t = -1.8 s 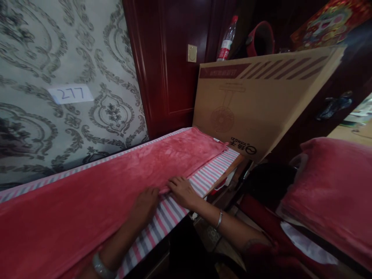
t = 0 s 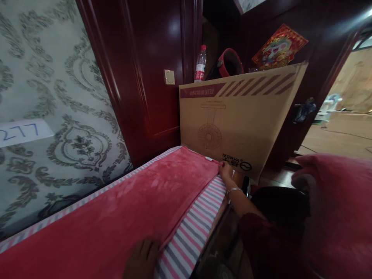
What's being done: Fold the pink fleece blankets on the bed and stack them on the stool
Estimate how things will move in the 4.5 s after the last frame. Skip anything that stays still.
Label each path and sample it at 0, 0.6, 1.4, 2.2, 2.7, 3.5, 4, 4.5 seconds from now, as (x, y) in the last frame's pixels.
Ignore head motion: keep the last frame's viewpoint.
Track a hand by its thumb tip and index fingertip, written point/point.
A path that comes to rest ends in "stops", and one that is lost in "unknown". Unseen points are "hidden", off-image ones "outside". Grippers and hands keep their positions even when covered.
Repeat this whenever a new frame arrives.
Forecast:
pink fleece blanket: (110, 221) (104, 238) (104, 238) (101, 248) (135, 224) (121, 243) (120, 237) (129, 230)
left hand: (145, 260)/(159, 240) (148, 255)/(162, 240) (148, 278)/(156, 256) outside unknown
right hand: (221, 165)/(220, 162) (197, 178)/(203, 170) (173, 216)/(171, 204) outside outside outside unknown

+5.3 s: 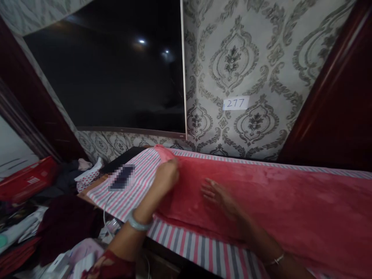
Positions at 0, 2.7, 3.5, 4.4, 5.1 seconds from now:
pink fleece blanket: (259, 201) (281, 207) (304, 205) (294, 201) (284, 200)
left hand: (174, 172)/(177, 169) (207, 225)/(208, 220) (208, 214)/(215, 210) (237, 155)/(233, 156) (241, 159)/(236, 158)
right hand: (211, 183)/(203, 182) (263, 211)/(255, 191) (260, 216)/(257, 193) (255, 222)/(251, 201) (261, 223)/(253, 203)

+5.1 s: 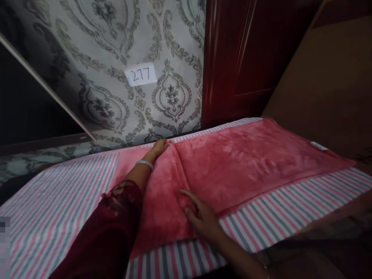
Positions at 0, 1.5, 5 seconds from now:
pink fleece blanket: (201, 174) (204, 178) (169, 199)
left hand: (171, 143)/(168, 144) (134, 220)/(134, 198) (71, 182)/(68, 185)
right hand: (186, 209)/(179, 191) (170, 214)/(167, 190) (126, 171)/(130, 159)

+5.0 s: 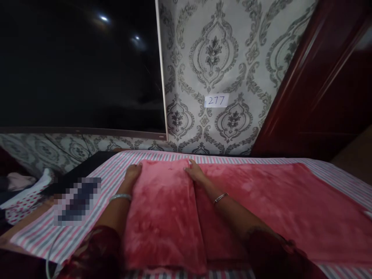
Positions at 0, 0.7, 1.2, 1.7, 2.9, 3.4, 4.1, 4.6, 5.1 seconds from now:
pink fleece blanket: (224, 211) (222, 208) (227, 207) (238, 211) (251, 215) (251, 215) (251, 215) (251, 215) (259, 190)
left hand: (142, 164)/(138, 165) (145, 164)/(140, 163) (146, 165)/(141, 164) (158, 177)/(153, 166) (162, 221)/(159, 197) (161, 220)/(157, 197) unknown
right hand: (185, 169)/(186, 160) (186, 170)/(183, 162) (186, 178)/(189, 164) unknown

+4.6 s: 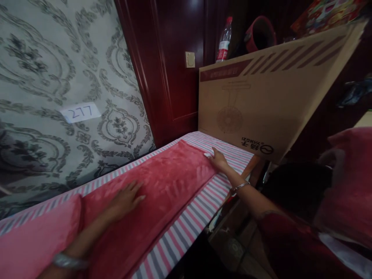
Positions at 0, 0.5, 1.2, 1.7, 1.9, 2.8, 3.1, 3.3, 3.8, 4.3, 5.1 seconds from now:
pink fleece blanket: (122, 209) (132, 202) (145, 190) (165, 191) (166, 190) (112, 229) (101, 243) (102, 247) (98, 252) (100, 246) (79, 251)
left hand: (142, 198)/(141, 185) (152, 196)/(151, 182) (167, 155)/(163, 151) (182, 143)/(180, 145) (180, 144)/(180, 144) unknown
right hand: (209, 157)/(211, 148) (210, 161)/(212, 160) (213, 157)/(212, 154) (214, 161)/(213, 153) (216, 161)/(215, 154) (157, 211)/(143, 199) (142, 250)/(128, 237) (143, 243)/(124, 234) (134, 261)/(119, 255) (121, 269)/(112, 267) (171, 241)/(162, 231)

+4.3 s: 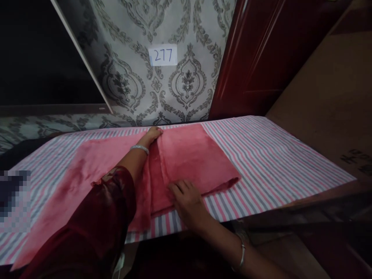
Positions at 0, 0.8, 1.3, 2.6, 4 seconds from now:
pink fleece blanket: (151, 170) (148, 168) (147, 169) (144, 176) (148, 178)
left hand: (165, 130)/(164, 132) (187, 206)/(190, 189) (177, 182)/(180, 181) (178, 197)/(179, 198) (177, 138)/(171, 129)
right hand: (173, 194)/(168, 189) (219, 200)/(212, 188) (217, 192)/(209, 180) (212, 181)/(210, 164) (186, 128)/(186, 123)

